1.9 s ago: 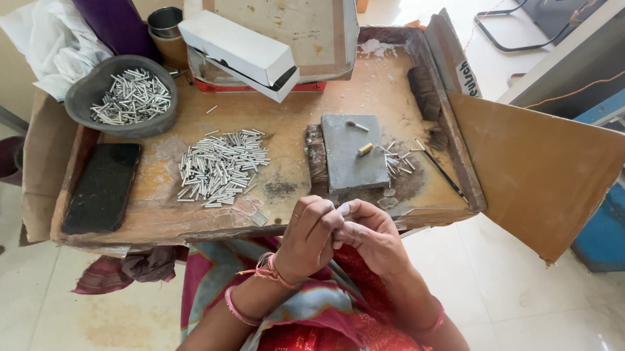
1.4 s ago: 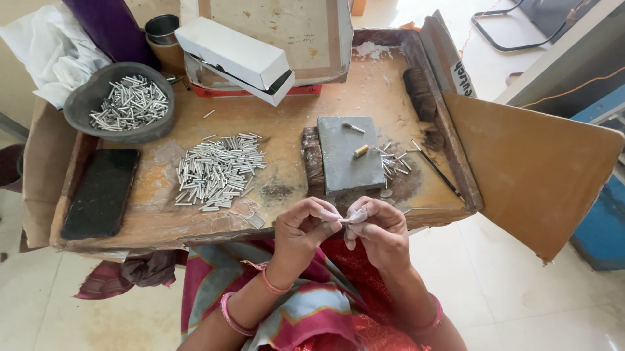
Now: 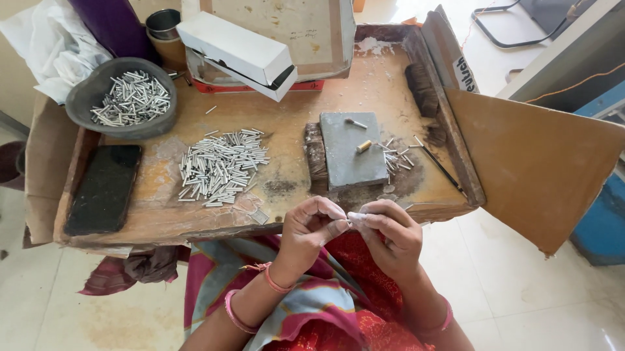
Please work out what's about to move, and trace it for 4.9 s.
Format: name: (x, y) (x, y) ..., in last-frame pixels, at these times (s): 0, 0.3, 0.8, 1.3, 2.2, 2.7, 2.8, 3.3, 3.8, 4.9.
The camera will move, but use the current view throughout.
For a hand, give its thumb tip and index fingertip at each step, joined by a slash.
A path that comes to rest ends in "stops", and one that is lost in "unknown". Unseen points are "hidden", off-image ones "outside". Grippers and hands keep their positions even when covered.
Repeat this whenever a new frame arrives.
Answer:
left hand: (346, 224)/(339, 221) (348, 220)/(344, 224) (354, 224)/(346, 224) (348, 211)/(343, 220) (312, 205)/(308, 164) (312, 184)/(314, 173) (313, 181)/(314, 174) (331, 211)/(340, 201) (331, 213)/(333, 210) (318, 208)/(316, 209)
right hand: (358, 224)/(358, 216) (360, 222)/(367, 219) (363, 223)/(368, 219) (358, 217)/(361, 212) (326, 182)/(324, 174) (322, 184)/(323, 176) (323, 183)/(323, 174) (343, 209)/(343, 209) (344, 213)/(350, 207) (325, 215)/(329, 208)

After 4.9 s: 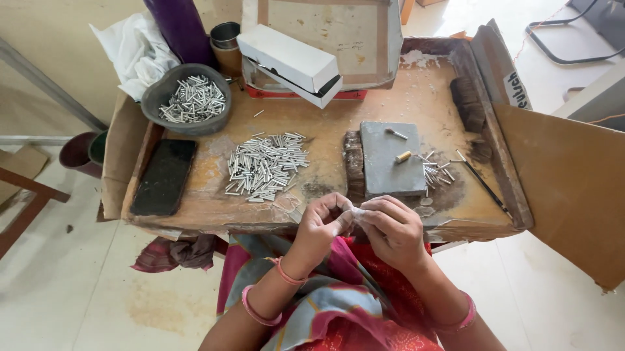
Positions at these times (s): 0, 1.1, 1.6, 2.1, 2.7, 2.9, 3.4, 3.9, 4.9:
left hand: (351, 213)/(349, 214) (360, 214)/(360, 206) (360, 226)/(364, 218) (372, 226)/(367, 220) (374, 230)/(367, 227) (370, 227)/(362, 223) (378, 232)/(370, 228) (378, 231)/(371, 230) (376, 219)/(366, 224)
right hand: (358, 219)/(362, 213) (377, 210)/(373, 210) (378, 227)/(372, 216) (393, 228)/(392, 225) (389, 230)/(389, 225) (384, 228)/(390, 227) (389, 232)/(390, 224) (385, 231)/(392, 225) (381, 225)/(385, 216)

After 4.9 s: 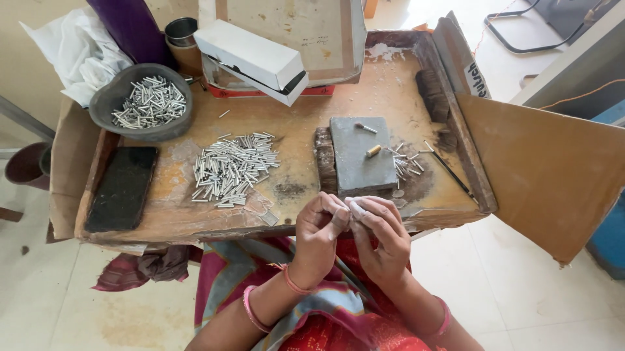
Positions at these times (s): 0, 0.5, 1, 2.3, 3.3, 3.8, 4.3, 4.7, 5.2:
left hand: (349, 213)/(339, 219) (331, 143)/(324, 121) (333, 141)/(326, 129) (337, 215)/(341, 187) (279, 181)/(282, 174) (317, 202)/(325, 190) (344, 215)/(350, 209) (336, 227)/(344, 219) (348, 226)/(343, 222)
right hand: (353, 219)/(356, 209) (395, 175)/(407, 165) (332, 198)/(330, 185) (355, 202)/(353, 201) (347, 216)/(350, 209) (347, 207)/(350, 203) (360, 209)/(356, 213) (352, 230)/(348, 217) (365, 227)/(366, 223)

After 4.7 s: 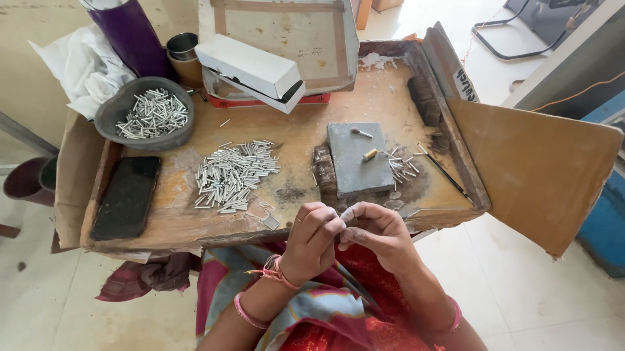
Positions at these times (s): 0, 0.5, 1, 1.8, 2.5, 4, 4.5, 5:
left hand: (335, 228)/(342, 220) (347, 227)/(342, 224) (349, 233)/(341, 230) (348, 231)/(342, 228) (356, 233)/(346, 231) (322, 132)/(326, 130) (312, 166)/(310, 162) (319, 180)/(319, 175)
right hand: (351, 232)/(347, 219) (364, 228)/(364, 225) (366, 231)/(362, 226) (362, 230)/(362, 222) (365, 230)/(368, 227) (378, 174)/(384, 167) (325, 179)/(322, 171) (328, 179)/(329, 170)

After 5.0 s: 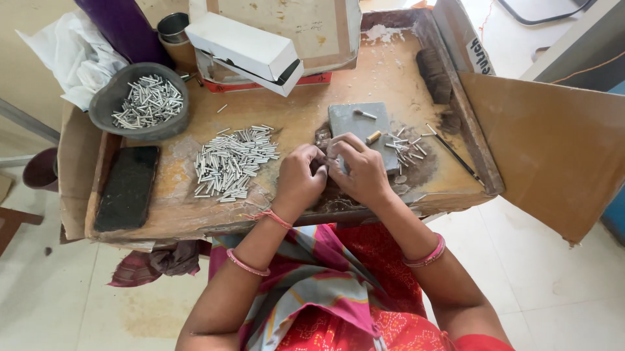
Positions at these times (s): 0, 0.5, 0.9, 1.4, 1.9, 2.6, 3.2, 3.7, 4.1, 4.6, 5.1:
small silver metal pin: (313, 169) (313, 169) (313, 169) hidden hidden hidden (360, 219) (357, 217) (358, 219) (359, 221) (357, 214)
left hand: (322, 167)/(321, 161) (347, 200)/(350, 193) (345, 206)/(344, 205) (303, 182)/(312, 173) (331, 200)/(335, 195) (345, 223)/(351, 214) (356, 226)/(347, 222) (353, 223)/(344, 220) (354, 223)/(344, 220) (356, 227)/(346, 223) (353, 221)/(344, 218)
right hand: (331, 166)/(331, 157) (357, 195)/(355, 197) (350, 213)/(355, 197) (359, 203)/(359, 197) (351, 206)/(352, 203) (366, 220)/(359, 211) (373, 222)/(372, 218) (369, 220)/(369, 215) (372, 224)/(372, 219) (372, 224)/(370, 218) (369, 217)/(370, 215)

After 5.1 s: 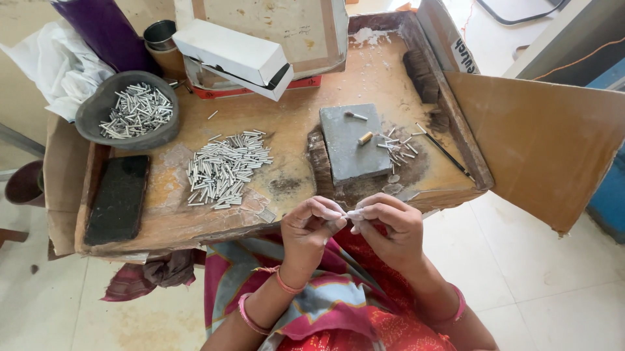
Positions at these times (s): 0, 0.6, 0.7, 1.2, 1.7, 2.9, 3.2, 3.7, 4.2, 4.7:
left hand: (344, 222)/(334, 220) (343, 220)/(334, 217) (345, 221)/(337, 218) (347, 225)/(342, 222) (338, 223)/(333, 224) (314, 209)/(308, 214) (323, 207)/(321, 208) (312, 200)/(301, 168) (305, 187)/(307, 176) (310, 182)/(311, 176)
right hand: (359, 218)/(360, 215) (356, 225)/(353, 200) (360, 224)/(356, 205) (361, 222)/(359, 214) (347, 223)/(347, 212) (318, 216)/(321, 211) (331, 198)/(330, 194) (336, 177)/(336, 173) (319, 184)/(318, 178) (332, 177)/(335, 168)

